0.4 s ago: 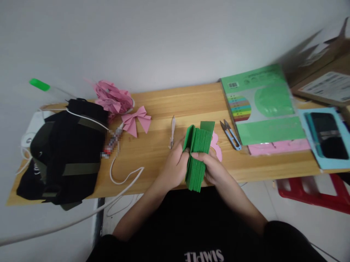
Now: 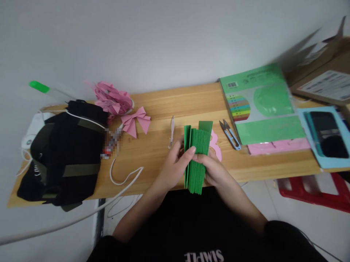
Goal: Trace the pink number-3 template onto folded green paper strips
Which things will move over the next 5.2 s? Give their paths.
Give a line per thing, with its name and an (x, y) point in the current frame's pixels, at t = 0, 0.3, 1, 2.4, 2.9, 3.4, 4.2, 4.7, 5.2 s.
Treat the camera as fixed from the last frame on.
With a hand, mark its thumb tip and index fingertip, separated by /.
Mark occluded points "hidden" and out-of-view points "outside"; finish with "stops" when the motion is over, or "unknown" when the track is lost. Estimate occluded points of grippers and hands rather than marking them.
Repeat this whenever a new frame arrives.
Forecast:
stack of folded green paper strips: (197, 158) (199, 159) (204, 158) (206, 159) (207, 158) (206, 158) (207, 155) stops
left hand: (195, 146)/(196, 143) (188, 150)/(189, 130) (196, 153)/(201, 146) (194, 154)/(205, 143) (200, 156)/(209, 144) (197, 155)/(207, 143) (199, 157)/(209, 144) (198, 157)/(205, 143) (203, 158)/(208, 145)
right hand: (189, 156)/(189, 149) (192, 159)/(191, 152) (192, 165)/(191, 153) (192, 165)/(192, 154) (191, 166)/(190, 153) stops

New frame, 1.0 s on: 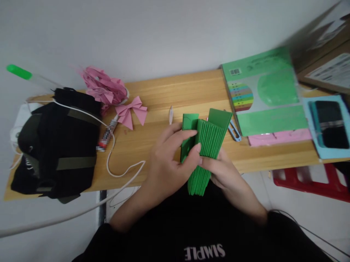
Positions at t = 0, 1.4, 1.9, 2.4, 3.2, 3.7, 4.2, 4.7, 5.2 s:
left hand: (196, 144)/(201, 136) (193, 145)/(206, 132) (200, 147)/(209, 134) (196, 146)/(208, 132) (198, 148)/(209, 133) (198, 148)/(206, 133) (203, 149)/(208, 135) stops

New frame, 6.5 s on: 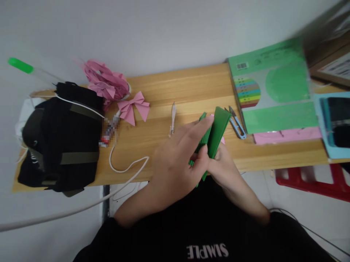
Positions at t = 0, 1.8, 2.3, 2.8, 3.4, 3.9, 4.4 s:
stack of folded green paper strips: (212, 141) hidden (188, 173) (197, 184) (181, 169) (176, 137) (166, 141)
left hand: (200, 146)/(216, 125) (206, 212)/(175, 157) (215, 217)/(199, 146) (227, 224)/(204, 161) (199, 183)/(188, 158) (190, 142)/(180, 133) (154, 118)/(169, 107)

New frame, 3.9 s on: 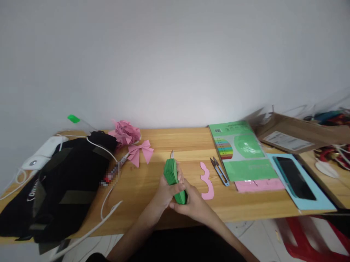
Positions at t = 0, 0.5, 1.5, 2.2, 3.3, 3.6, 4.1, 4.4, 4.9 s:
stack of folded green paper strips: (174, 180) (168, 183) (169, 167) (161, 141) (146, 164) (145, 163) (147, 164) (149, 166) (155, 175)
left hand: (186, 184)/(178, 177) (164, 166)/(173, 158) (168, 158)/(176, 153) (157, 157)/(156, 153) (143, 161)/(156, 159) (141, 159)/(152, 153) (143, 159)/(151, 151) (146, 155)/(155, 151) (150, 162)/(157, 159)
right hand: (171, 206)/(171, 185) (179, 193)/(177, 196) (175, 175)/(172, 178) (158, 146)/(158, 148) (152, 178)/(156, 180) (152, 175)/(156, 179) (153, 177)/(158, 180) (156, 179)/(161, 182) (161, 190)/(167, 190)

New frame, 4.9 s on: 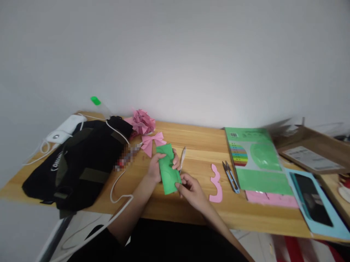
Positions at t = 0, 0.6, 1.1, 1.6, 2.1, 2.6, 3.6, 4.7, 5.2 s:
stack of folded green paper strips: (169, 169) (175, 171) (177, 169) (177, 174) (214, 176) outside (295, 212) (301, 201) (319, 206)
green paper pack in plastic sleeve: (255, 159) (255, 159) (255, 159) (255, 159) (255, 159) (255, 159) (272, 149) (264, 146) (265, 147)
left hand: (167, 156)/(174, 154) (174, 157)/(180, 157) (176, 161)/(179, 149) (181, 154)/(184, 158) (215, 151)/(218, 157) (266, 218)/(270, 209) (273, 157)/(273, 162) (274, 156)/(265, 158) (275, 158)/(266, 159)
right hand: (173, 185)/(178, 186) (174, 184)/(169, 188) (182, 184)/(168, 187) (178, 189)/(170, 195) (226, 196)/(214, 192) outside (307, 235)/(296, 232) (314, 216)/(304, 215) (326, 222)/(326, 232)

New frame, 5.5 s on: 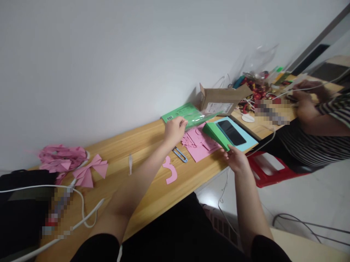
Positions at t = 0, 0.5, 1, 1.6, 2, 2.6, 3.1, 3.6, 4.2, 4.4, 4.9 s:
stack of folded green paper strips: (218, 136) (215, 136) (216, 137) (220, 140) (217, 139) (213, 135) (212, 134) (213, 137) (223, 145) (219, 143) (219, 143)
green paper pack in plastic sleeve: (188, 116) (188, 117) (190, 118) (190, 123) (191, 121) (191, 119) (191, 119) (191, 122) (191, 126) stops
left hand: (187, 121)/(185, 126) (188, 122)/(185, 126) (192, 128)/(189, 127) (198, 141)/(195, 137) (194, 128)/(191, 130) (189, 123)/(189, 127) (190, 123)/(190, 127) (195, 131)/(193, 133) (199, 145)/(196, 142) (199, 157)/(195, 154) (196, 155)/(195, 151)
right hand: (228, 142)/(225, 146) (225, 141)/(221, 142) (222, 142)/(219, 144) (222, 143)/(222, 146) (213, 140)/(221, 131) (209, 141)/(211, 131) (209, 136)/(212, 131) (207, 137)/(212, 135) (213, 146)/(224, 137) (223, 150)/(232, 144) (216, 148)/(217, 142)

